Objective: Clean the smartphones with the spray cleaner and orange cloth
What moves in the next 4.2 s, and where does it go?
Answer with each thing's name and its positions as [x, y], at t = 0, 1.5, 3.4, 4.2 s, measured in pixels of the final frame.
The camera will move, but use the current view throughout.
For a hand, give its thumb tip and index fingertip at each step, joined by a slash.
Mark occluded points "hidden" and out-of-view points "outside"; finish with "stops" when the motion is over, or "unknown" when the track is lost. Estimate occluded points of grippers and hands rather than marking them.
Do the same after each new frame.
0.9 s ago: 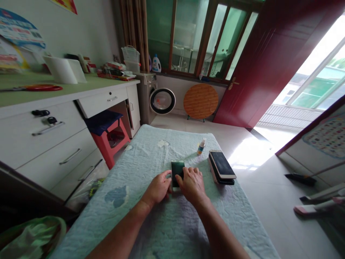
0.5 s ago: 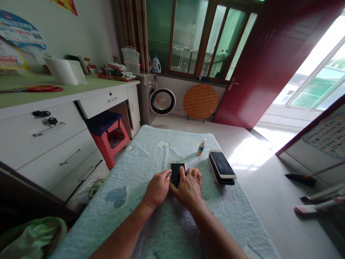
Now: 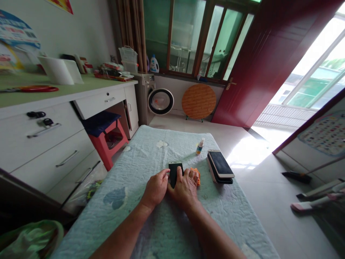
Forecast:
white smartphone with black screen: [175, 175] [220, 161] stops
left hand: [167, 175]/[171, 170] [173, 178]/[174, 170] [224, 161]/[224, 164] [226, 169]/[220, 169]
right hand: [170, 182]/[179, 168] [218, 165]/[228, 155] [225, 164]/[222, 167] [225, 165]/[224, 169]

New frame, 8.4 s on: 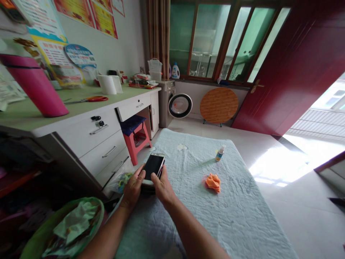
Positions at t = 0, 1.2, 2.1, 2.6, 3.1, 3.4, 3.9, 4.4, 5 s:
small spray cleaner bottle: [220, 154] [220, 154] [197, 176] [200, 178] [199, 177] [200, 178] [206, 177] [229, 177] [216, 177]
small clear bottle cap: [223, 147] [224, 148] [204, 170] [218, 170] [227, 170] hidden hidden hidden hidden
orange cloth: [213, 183] [213, 183] [213, 183] [213, 183] [213, 183] [213, 183] [214, 183] [216, 183] [197, 178]
left hand: [144, 170]/[147, 162] [189, 187]/[192, 174] [200, 178]/[199, 179] [203, 183]/[200, 186] [200, 185]/[197, 185] [201, 186]/[198, 183] [204, 187]/[202, 184] [211, 185]/[215, 180] [195, 173]/[195, 170]

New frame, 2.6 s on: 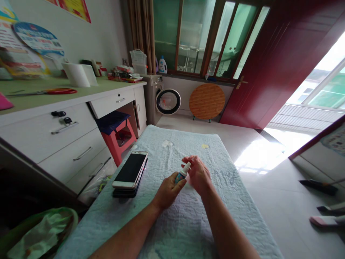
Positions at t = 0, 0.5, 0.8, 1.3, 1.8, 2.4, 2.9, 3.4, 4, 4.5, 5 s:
small spray cleaner bottle: [182, 175] [181, 174] [181, 175] [187, 173] [213, 171] [198, 172] [196, 174] [196, 176] [198, 176] [198, 176] [202, 172]
small clear bottle cap: [202, 165] [212, 165] hidden hidden hidden hidden hidden hidden hidden hidden hidden
orange cloth: [197, 178] [197, 178] [197, 178] [199, 178] [200, 179] [181, 175] [180, 173] [182, 180] [185, 182] [184, 180] [181, 177]
left hand: [186, 180]/[183, 183] [183, 182]/[180, 182] [184, 183]/[182, 180] [187, 184]/[185, 181] [195, 181]/[199, 176] [178, 170]/[178, 167] [179, 173]/[179, 164] [178, 170]/[172, 159] [181, 176]/[185, 173] [181, 177]/[179, 176] [178, 172]/[184, 168]
right hand: [197, 157]/[190, 160] [211, 163]/[208, 160] [210, 165]/[210, 157] [189, 171]/[189, 165] [212, 164]/[213, 157] [190, 174]/[193, 171] [189, 174]/[190, 172] [188, 177]/[190, 174] [191, 173]/[193, 171] [189, 176]/[193, 171] [195, 169]/[198, 165]

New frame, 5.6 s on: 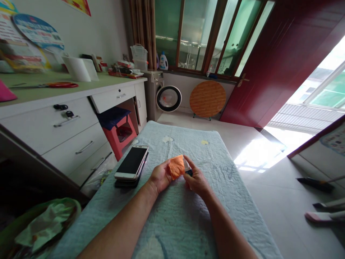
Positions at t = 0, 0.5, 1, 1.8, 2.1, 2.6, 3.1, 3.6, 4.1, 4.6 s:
right hand: [185, 176]/[184, 157] [186, 178]/[181, 161] [188, 175]/[184, 157] [187, 178]/[179, 162] [187, 178]/[179, 162] [188, 174]/[184, 159] [185, 180]/[177, 165] [189, 175]/[185, 160] [187, 177]/[181, 161] [189, 176]/[185, 159]

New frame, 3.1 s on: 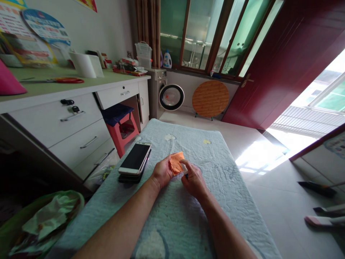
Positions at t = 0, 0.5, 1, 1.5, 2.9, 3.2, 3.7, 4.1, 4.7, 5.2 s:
small spray cleaner bottle: [185, 173] [192, 168] [189, 170] [191, 169] [226, 156] [227, 155] [222, 156] stops
left hand: [171, 156]/[180, 154] [172, 156]/[179, 154] [170, 155]/[178, 153] [170, 154]/[178, 153] [172, 156]/[174, 156] [171, 155]/[172, 159] [175, 156]/[174, 159] [177, 157]/[176, 160] [176, 156]/[175, 161] [178, 158]/[179, 161]
right hand: [187, 177]/[179, 163] [191, 173]/[188, 158] [189, 175]/[184, 159] [191, 174]/[187, 157] [220, 158]/[225, 152] [221, 157]/[226, 151] [219, 159]/[229, 151] [213, 161]/[210, 152] [220, 153]/[221, 148] [228, 147]/[226, 145]

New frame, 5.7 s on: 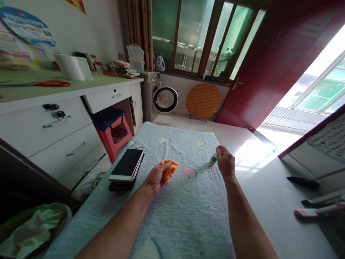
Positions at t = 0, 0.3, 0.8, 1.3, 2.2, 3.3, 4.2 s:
white smartphone with black screen: [128, 163] [128, 163] [128, 163] [128, 163] [133, 158] [164, 168] [179, 183]
orange cloth: [170, 170] [172, 169] [175, 170] [177, 175] [190, 174] [194, 170] [195, 169]
left hand: [172, 163]/[173, 163] [172, 164]/[174, 160] [175, 166]/[177, 161] [180, 165]/[178, 169] [144, 159]/[139, 152] [165, 172]/[162, 159] [181, 206]/[178, 176]
right hand: [218, 150]/[216, 149] [219, 150]/[217, 148] [217, 154]/[221, 146] [176, 177]/[177, 175] [195, 166]/[189, 166] [197, 166]/[192, 162] [197, 166]/[193, 163]

